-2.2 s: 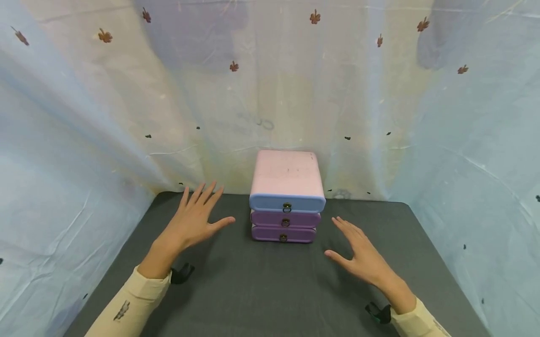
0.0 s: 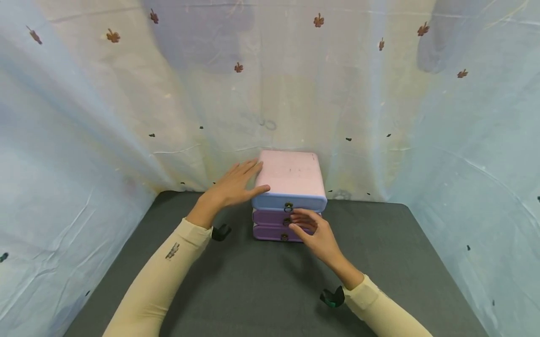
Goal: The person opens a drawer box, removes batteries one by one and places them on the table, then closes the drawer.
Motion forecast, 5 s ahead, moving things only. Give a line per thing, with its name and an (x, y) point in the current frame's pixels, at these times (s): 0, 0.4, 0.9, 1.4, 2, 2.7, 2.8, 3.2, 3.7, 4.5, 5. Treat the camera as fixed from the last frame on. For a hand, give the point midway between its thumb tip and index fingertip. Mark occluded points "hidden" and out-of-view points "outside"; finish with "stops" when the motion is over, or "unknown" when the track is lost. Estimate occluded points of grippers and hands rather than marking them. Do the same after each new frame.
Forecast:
blue plastic drawer with ring pull: (289, 203) (289, 203) (289, 203) (289, 203) (289, 203) (289, 203) (289, 203) (289, 206) (290, 209) (290, 215) (290, 217)
left hand: (261, 175) (267, 174) (272, 172) unknown
right hand: (288, 220) (286, 219) (285, 220) (283, 218) (282, 215) (283, 216) (283, 217) (283, 220) (284, 226) (284, 237) (285, 243)

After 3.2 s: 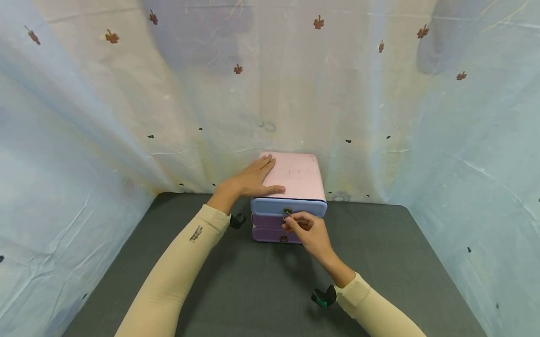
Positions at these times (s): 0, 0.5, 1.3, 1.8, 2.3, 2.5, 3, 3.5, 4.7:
blue plastic drawer with ring pull: (289, 208) (289, 211) (290, 216) (290, 219) (290, 221) (291, 222) (290, 223) stops
right hand: (282, 221) (283, 228) (284, 239) (284, 245) (286, 250) (286, 251) (286, 255) (287, 257) (287, 261)

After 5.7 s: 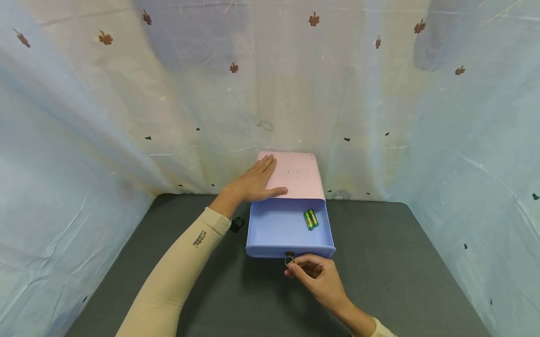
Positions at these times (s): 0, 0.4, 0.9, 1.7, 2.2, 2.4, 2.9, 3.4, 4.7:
right hand: (287, 269) (287, 271) (288, 273) (288, 275) (288, 276) (288, 276) (289, 277) (297, 278) (328, 245)

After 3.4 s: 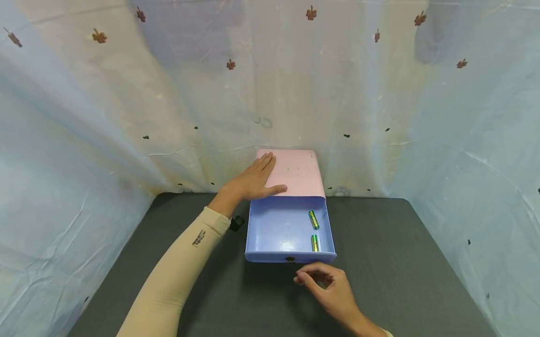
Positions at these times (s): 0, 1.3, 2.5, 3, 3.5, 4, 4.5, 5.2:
right hand: (296, 277) (327, 243) (313, 220) (311, 220) stops

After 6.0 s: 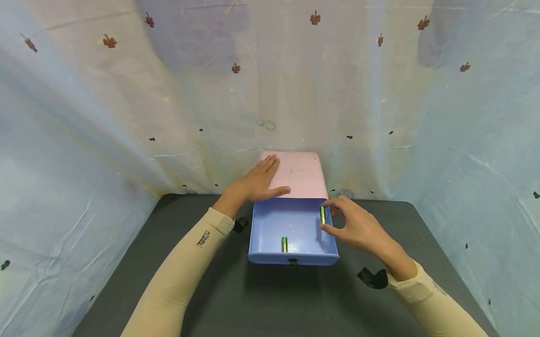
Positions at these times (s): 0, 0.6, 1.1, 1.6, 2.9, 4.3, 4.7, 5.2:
green and yellow battery: (323, 215) (332, 208) (340, 205) (341, 209) (341, 224) stops
right hand: (319, 219) (328, 213) (337, 209) (338, 213) (338, 226) (339, 229) (342, 228) (343, 225)

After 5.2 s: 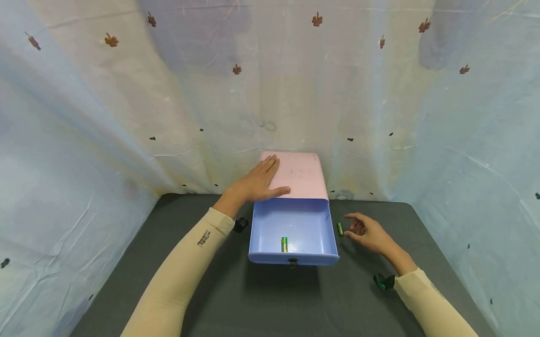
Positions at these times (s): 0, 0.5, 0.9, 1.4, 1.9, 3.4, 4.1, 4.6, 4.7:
right hand: (342, 226) (343, 224) (343, 219) (334, 216) (313, 225) (284, 242) (281, 245) stops

